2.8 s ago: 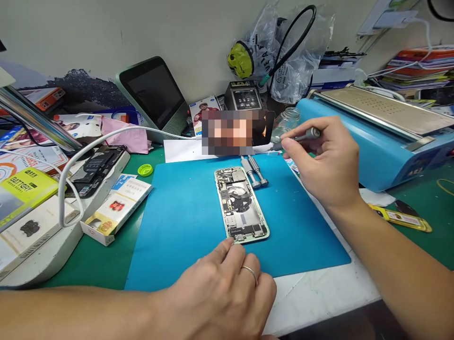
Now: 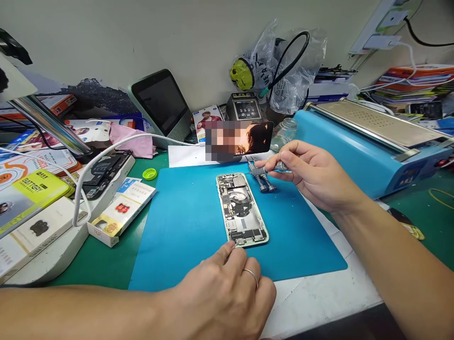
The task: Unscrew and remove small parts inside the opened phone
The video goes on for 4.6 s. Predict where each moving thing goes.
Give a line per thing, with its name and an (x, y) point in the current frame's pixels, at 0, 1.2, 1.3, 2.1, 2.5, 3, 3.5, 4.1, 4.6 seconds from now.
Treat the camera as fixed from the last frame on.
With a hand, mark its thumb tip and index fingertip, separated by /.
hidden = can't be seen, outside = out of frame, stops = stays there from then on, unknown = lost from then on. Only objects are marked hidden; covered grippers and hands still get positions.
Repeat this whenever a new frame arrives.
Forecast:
opened white phone: (241, 209) (241, 209) (241, 209) (241, 209) (241, 209) (240, 201) (237, 193) stops
gray precision screwdriver: (273, 168) (268, 181) (270, 183) (284, 183) (288, 181) (296, 173) (297, 170) (297, 169) (298, 164)
left hand: outside/(250, 291) (269, 291)/(251, 289) (270, 290)/(252, 290) (283, 290)/(257, 299) (273, 288)/(253, 294) outside/(251, 293) outside/(252, 289) outside/(252, 285) (274, 296)/(254, 281)
right hand: (275, 151)/(279, 161) (263, 187)/(252, 162) (264, 191)/(254, 163) (273, 190)/(275, 157) (275, 187)/(283, 155) (277, 180)/(295, 145) (276, 179)/(298, 141) (276, 177)/(297, 142) (280, 172)/(296, 141)

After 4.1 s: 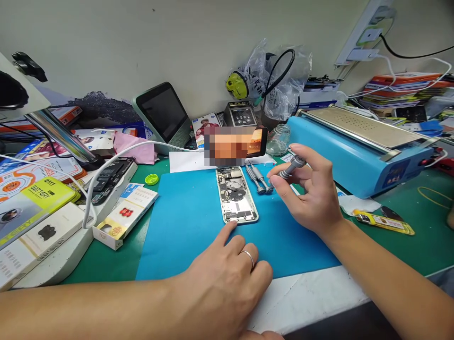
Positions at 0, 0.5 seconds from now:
left hand: outside/(253, 284) (274, 294)/(254, 280)

